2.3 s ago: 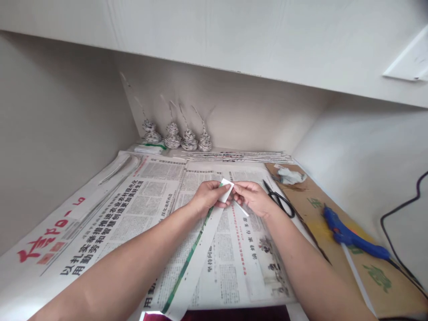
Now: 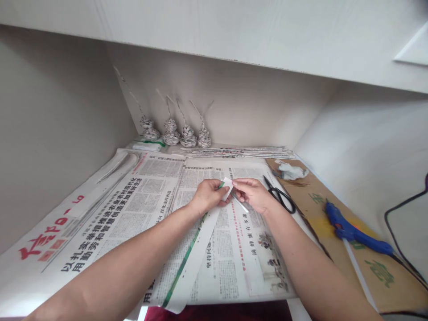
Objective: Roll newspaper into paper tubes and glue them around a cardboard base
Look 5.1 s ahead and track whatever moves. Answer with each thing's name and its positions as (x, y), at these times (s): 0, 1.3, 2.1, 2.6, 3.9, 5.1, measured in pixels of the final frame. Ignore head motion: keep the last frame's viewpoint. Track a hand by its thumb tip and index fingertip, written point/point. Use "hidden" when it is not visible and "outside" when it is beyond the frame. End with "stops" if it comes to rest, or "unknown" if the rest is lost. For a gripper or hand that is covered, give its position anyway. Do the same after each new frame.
newspaper strip rolled into a thin tube: (196, 244) (196, 244) (196, 244) (198, 245) (204, 241) (208, 237)
left hand: (233, 187)/(231, 192) (234, 189)/(229, 195) (236, 191)/(234, 196) (239, 192)/(238, 197) (242, 197)/(240, 205) (242, 199)/(239, 208)

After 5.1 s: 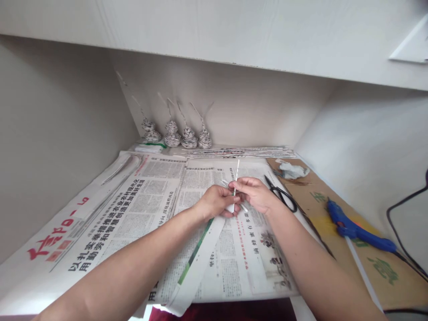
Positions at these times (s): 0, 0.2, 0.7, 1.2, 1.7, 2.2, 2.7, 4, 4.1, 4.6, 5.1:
newspaper strip rolled into a thin tube: (211, 236) (211, 236) (213, 233) (215, 230) (218, 230) (218, 231) (219, 230) (216, 217) (219, 219) (224, 222) (224, 222)
left hand: (243, 199)/(240, 207) (243, 199)/(240, 208) (244, 200)/(241, 208) (244, 203)/(241, 211) (246, 202)/(242, 209) (247, 201)/(244, 209) (247, 200)/(244, 209) (236, 186)/(233, 191) (241, 192)/(237, 197) (246, 202)/(241, 208) (246, 202)/(242, 208)
right hand: (235, 183)/(234, 187) (235, 182)/(233, 187) (233, 186)/(237, 190) (233, 185)/(234, 189) (236, 185)/(234, 189) (236, 185)/(232, 187) (238, 183)/(231, 186) (238, 179)/(231, 180) (237, 179)/(228, 178) (236, 182)/(234, 185) (238, 180)/(237, 183)

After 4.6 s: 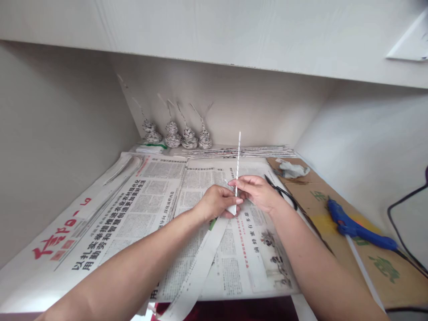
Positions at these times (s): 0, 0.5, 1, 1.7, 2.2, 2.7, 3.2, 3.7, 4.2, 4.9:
newspaper strip rolled into a thin tube: (224, 221) (224, 221) (225, 219) (232, 215) stops
right hand: (235, 181)/(234, 185) (238, 179)/(236, 182) (239, 180)/(236, 182) (240, 179)/(238, 182) (240, 180)/(236, 183) (237, 182)/(238, 186) (238, 181)/(233, 185) (281, 164)/(286, 160) unknown

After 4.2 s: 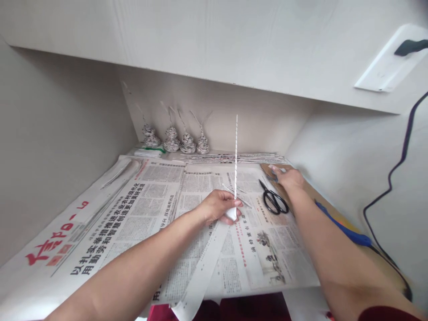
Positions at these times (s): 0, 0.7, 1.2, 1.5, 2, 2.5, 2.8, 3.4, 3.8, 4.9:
newspaper strip rolled into a thin tube: (232, 213) (232, 214) (235, 216) (235, 215) (237, 213) (237, 208) (238, 205) (238, 202) (239, 199) (240, 187)
left hand: (244, 202)/(242, 204) (246, 206)/(241, 211) (249, 210)/(243, 216) (249, 210)/(243, 215) (249, 211)/(244, 218) (249, 211)/(244, 217) (250, 211)/(245, 218) (249, 211)/(244, 217) (248, 215)/(244, 218) (247, 215)/(244, 218)

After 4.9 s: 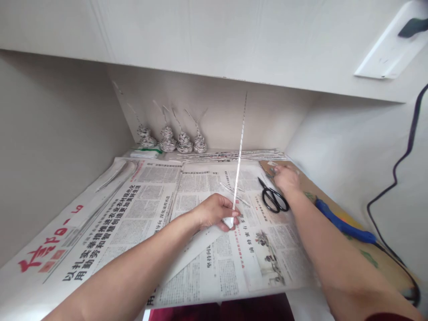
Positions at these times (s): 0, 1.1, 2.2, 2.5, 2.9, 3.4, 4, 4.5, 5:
newspaper strip rolled into a thin tube: (236, 185) (235, 180) (241, 170) (243, 165) (243, 160) (245, 159) (251, 157) (257, 156) (266, 152)
left hand: (244, 215)/(241, 218) (242, 214)/(240, 218) (242, 215)/(241, 219) (242, 216)/(241, 219) (244, 218)/(243, 222) (244, 218)/(244, 222) (243, 219)/(243, 220) (239, 215)/(239, 213) (219, 203)/(223, 200)
right hand: (276, 168)/(277, 167) (236, 178)/(231, 180) (238, 178)/(233, 180) (238, 178)/(233, 180) (240, 176)/(236, 180) (240, 177)/(235, 180) (244, 174)/(239, 178) stops

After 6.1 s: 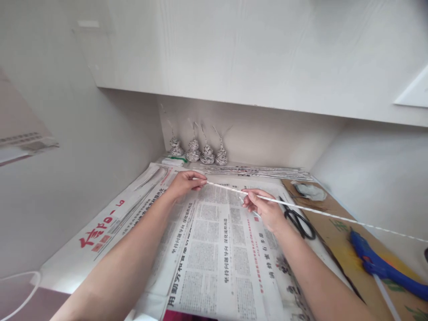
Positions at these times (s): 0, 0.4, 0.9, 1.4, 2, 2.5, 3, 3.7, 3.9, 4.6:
newspaper strip rolled into a thin tube: (298, 206) (291, 217) (254, 228) (239, 253) (237, 252) (235, 252) (236, 249) (230, 239) (232, 247) (229, 243)
left hand: (207, 182)/(205, 179) (200, 172)/(201, 171) (182, 170)/(186, 171) (182, 168)/(185, 172) (181, 168)/(184, 172) (180, 166)/(183, 171) (182, 167)/(186, 172) (187, 167)/(191, 172) (188, 167)/(190, 172) (192, 170)/(196, 175)
right hand: (250, 194)/(244, 192) (241, 196)/(235, 191) (252, 252)/(249, 229) (260, 274)/(260, 299) (254, 270)/(253, 296) (251, 272)/(259, 303) (241, 255)/(246, 272) (228, 243)/(233, 256) (231, 239)/(231, 261) (224, 229)/(221, 247)

